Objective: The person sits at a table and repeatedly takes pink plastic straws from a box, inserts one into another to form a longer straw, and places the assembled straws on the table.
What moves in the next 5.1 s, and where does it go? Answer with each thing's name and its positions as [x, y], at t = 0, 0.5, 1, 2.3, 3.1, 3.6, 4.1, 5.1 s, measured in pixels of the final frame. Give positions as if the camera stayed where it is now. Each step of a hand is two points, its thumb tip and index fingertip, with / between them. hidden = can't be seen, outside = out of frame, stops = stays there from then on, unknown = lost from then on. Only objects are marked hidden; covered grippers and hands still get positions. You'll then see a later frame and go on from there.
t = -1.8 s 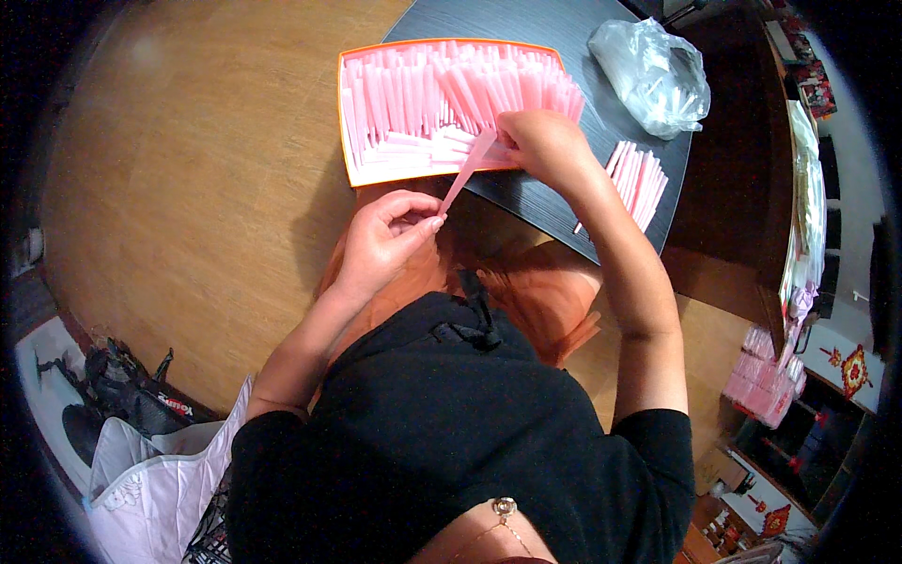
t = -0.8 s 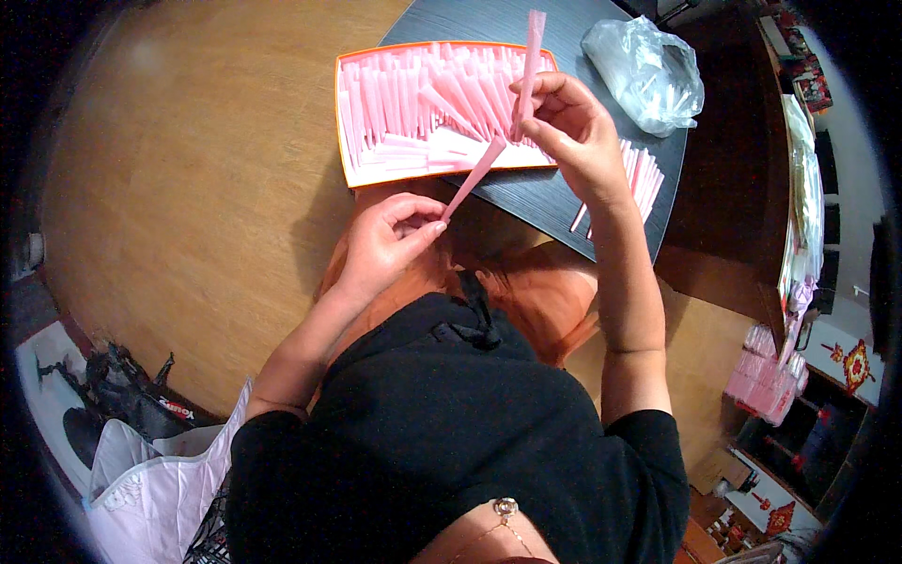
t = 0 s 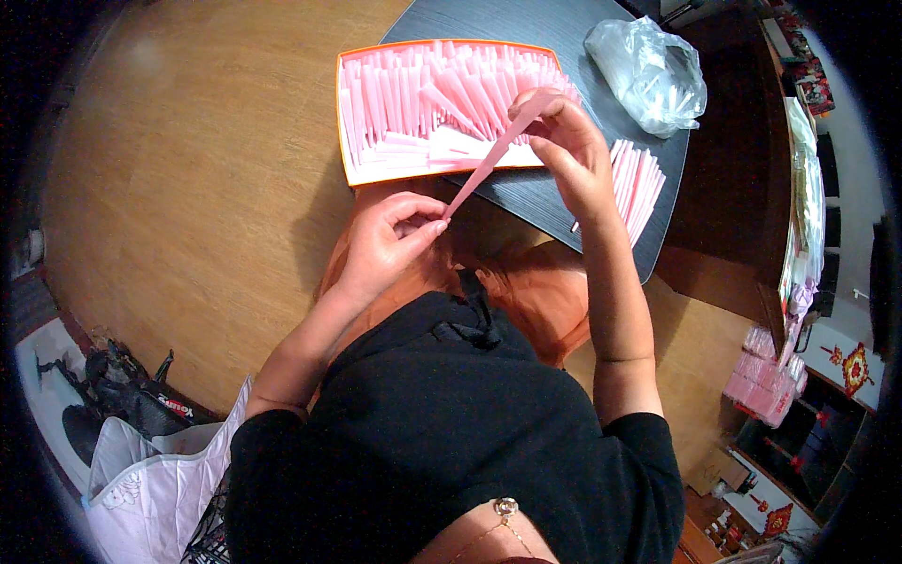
pink tapered plastic straw: [476, 176] [447, 160] [447, 162] [474, 180] [484, 188] [486, 189] [493, 187] [522, 206]
pink tapered plastic straw: [519, 124] [465, 127] [469, 126] [499, 148] [510, 158] [508, 163] hidden hidden
pink tapered plastic straw: hidden hidden hidden [573, 97] [562, 118] [535, 136] [525, 142] [551, 166]
left hand: [440, 225]/[444, 215] [420, 217]/[423, 203] [423, 217]/[424, 202] [437, 233]/[439, 219] [442, 238]/[445, 224] [444, 239]/[445, 228] [443, 241]/[446, 225] [453, 254]/[458, 240]
right hand: [530, 137]/[523, 116] [501, 150]/[503, 147] [502, 157]/[506, 153] [558, 105]/[545, 88] [544, 127]/[534, 100] [561, 157]/[547, 103] [619, 117]/[622, 101] [640, 152]/[678, 114]

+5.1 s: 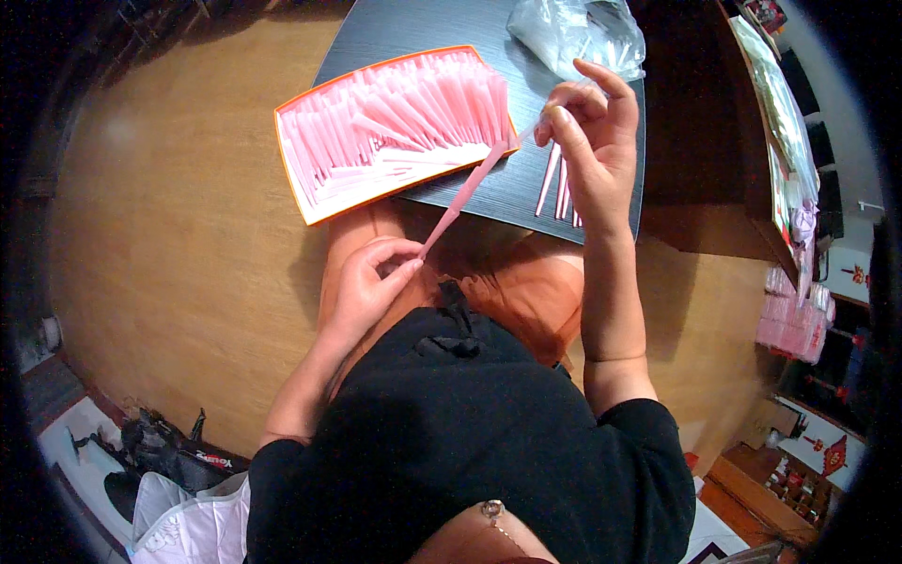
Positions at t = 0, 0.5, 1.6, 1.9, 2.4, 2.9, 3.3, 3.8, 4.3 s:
pink tapered plastic straw: [458, 203] hidden [533, 191] [544, 160] [520, 128] stops
right hand: [553, 114]/[582, 63] [541, 136]/[565, 84] [598, 211]/[608, 179] [599, 227]/[599, 204] [526, 204]/[524, 186] [443, 153]/[449, 144] [439, 144]/[446, 133] [441, 151]/[444, 143] [439, 169]/[438, 172]

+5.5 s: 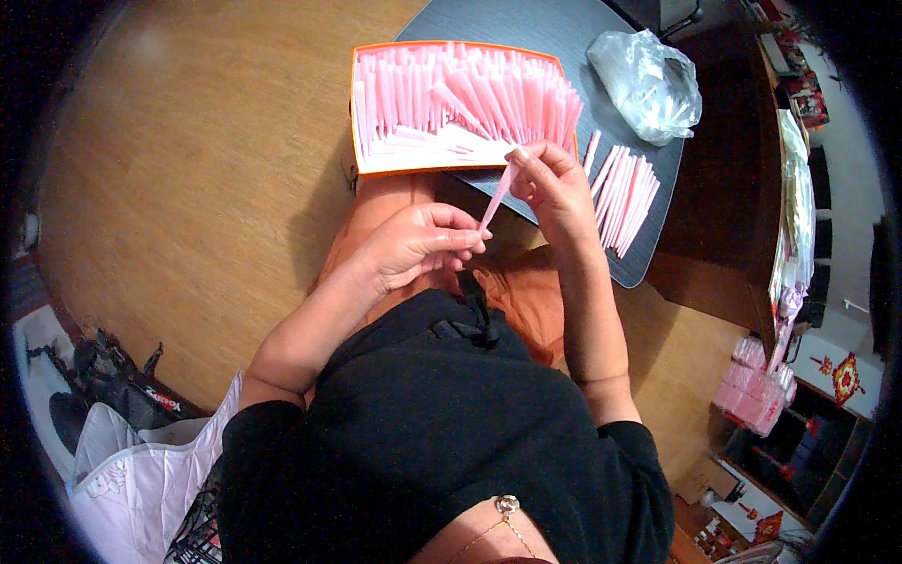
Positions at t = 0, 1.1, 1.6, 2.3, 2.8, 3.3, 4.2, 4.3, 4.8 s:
pink tapered plastic straw: [498, 197] [441, 166] [460, 179] [464, 184] [463, 174] [443, 159] [440, 158] [441, 159] [458, 174]
pink tapered plastic straw: hidden hidden [519, 83] [518, 97] [485, 139] hidden hidden hidden hidden
left hand: [473, 235]/[482, 233] [429, 218]/[437, 213] [435, 220]/[438, 214] [439, 225]/[442, 217] [433, 221]/[435, 215] [421, 214]/[422, 207] [419, 215]/[419, 208] [419, 215]/[420, 208] [429, 218]/[430, 210]
right hand: [521, 150]/[508, 158] [474, 147]/[472, 135] [497, 132]/[500, 110] [495, 152]/[499, 127] [495, 138]/[495, 130] [457, 142]/[457, 135] [459, 145]/[451, 130] [463, 143]/[453, 127] [508, 119]/[508, 107]

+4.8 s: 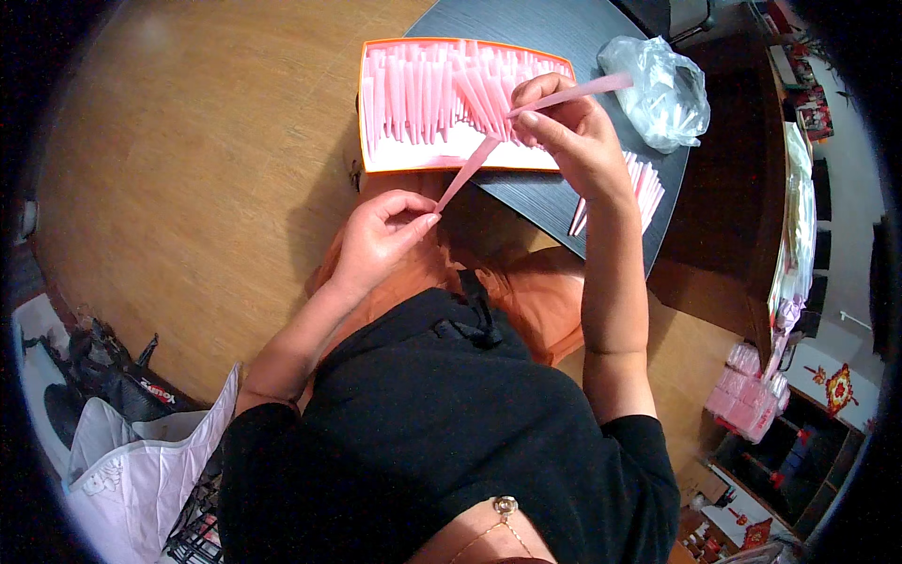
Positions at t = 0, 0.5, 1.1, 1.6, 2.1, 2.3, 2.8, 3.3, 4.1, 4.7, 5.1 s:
pink tapered plastic straw: [465, 175] [468, 176] [456, 169] [434, 160] [434, 157] [434, 155] [455, 167] [466, 172] [468, 158] [479, 162] [484, 167]
pink tapered plastic straw: [571, 94] [561, 99] [487, 124] [457, 112] [455, 111] [455, 110] [485, 125] [496, 134] hidden hidden hidden
pink tapered plastic straw: hidden hidden hidden hidden hidden hidden [569, 58] [556, 70] [500, 115] [509, 123] [517, 130]
left hand: [434, 219]/[435, 210] [435, 220]/[435, 213] [427, 216]/[428, 209] [414, 211]/[415, 203] [414, 210]/[416, 202] [412, 210]/[414, 202] [422, 219]/[423, 211] [427, 221]/[430, 213] [426, 222]/[427, 215] [438, 221]/[438, 215] [440, 225]/[438, 217]
right hand: [522, 123]/[522, 111] [514, 143]/[513, 127] [503, 123]/[496, 111] [453, 149]/[459, 141] [450, 145]/[450, 140] [456, 148]/[449, 137] [535, 97]/[536, 68] [522, 117]/[525, 83] [647, 117]/[649, 110] [647, 101]/[658, 98] [647, 95]/[652, 97]

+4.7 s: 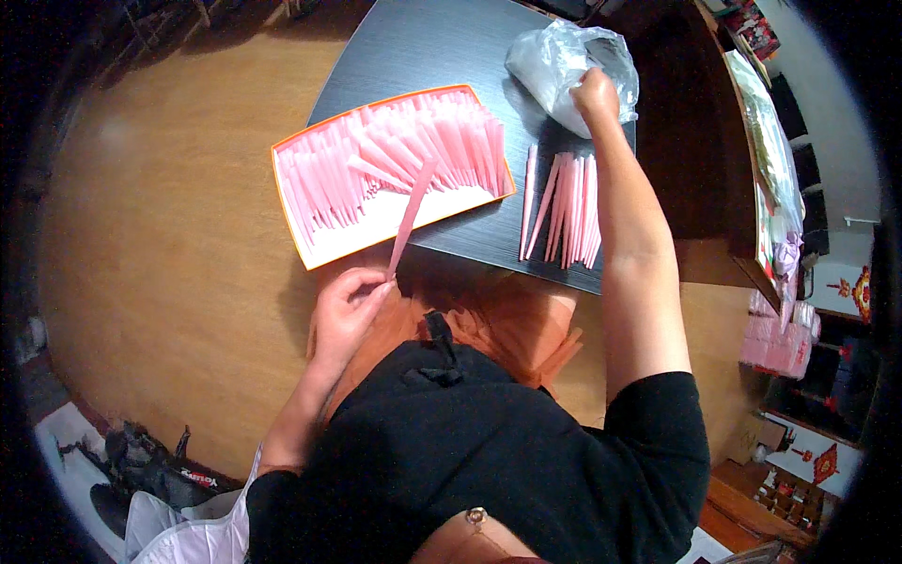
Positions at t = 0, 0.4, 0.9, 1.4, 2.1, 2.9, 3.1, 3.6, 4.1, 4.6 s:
pink tapered plastic straw: [409, 221] [414, 226] [427, 236] [459, 284] [458, 287] [459, 287] [461, 285] [463, 273] [545, 232] [541, 216]
pink tapered plastic straw: [426, 173] [435, 178] [449, 181] [491, 242] [492, 247] [495, 247] [497, 244] hidden hidden hidden
small clear plastic tube: hidden hidden hidden [539, 225] [524, 249] [520, 252] [518, 244] hidden hidden hidden
left hand: [387, 289]/[387, 282] [389, 291]/[387, 284] [399, 299]/[401, 290] [406, 319]/[409, 310] [405, 321]/[411, 313] [405, 320]/[410, 313] [406, 321]/[410, 313] [420, 324]/[421, 318] [518, 272]/[521, 278] [495, 281]/[503, 284]
right hand: [573, 88]/[585, 80] [572, 81]/[579, 80] [597, 74]/[614, 60] [573, 203]/[599, 137] [552, 233]/[586, 176] [551, 233]/[581, 178] [536, 237]/[540, 201] [516, 248]/[508, 209] [605, 261]/[606, 239] [558, 252]/[551, 236]

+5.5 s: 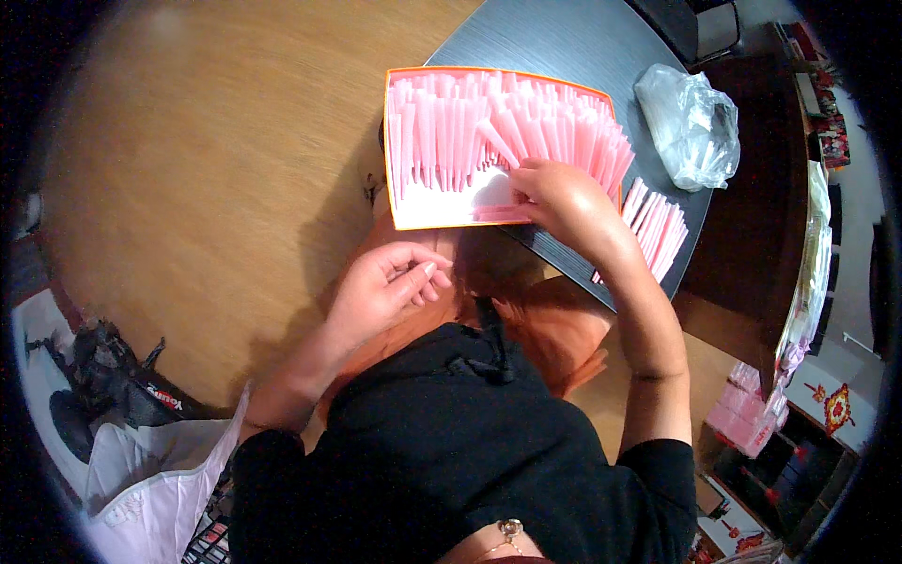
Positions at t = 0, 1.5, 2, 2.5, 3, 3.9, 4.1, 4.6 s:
pink tapered plastic straw: [500, 213] [450, 237] [431, 226] [461, 259] [467, 304] [451, 302] [457, 299] [505, 288]
pink tapered plastic straw: hidden [498, 213] [491, 215] [572, 228] [559, 293] [543, 275] [548, 285] [611, 273]
left hand: [429, 267]/[444, 267] [471, 287]/[475, 274] [449, 272]/[450, 262] [501, 291]/[507, 264] [520, 338]/[522, 337] [509, 331]/[506, 325] [506, 330]/[506, 322] [501, 338]/[505, 325]
right hand: [526, 204]/[527, 196] [517, 229]/[523, 221] [502, 211]/[508, 198] [604, 203]/[596, 200] [612, 269]/[599, 263] [542, 317]/[531, 300] [526, 331]/[518, 318] [575, 302]/[567, 289]

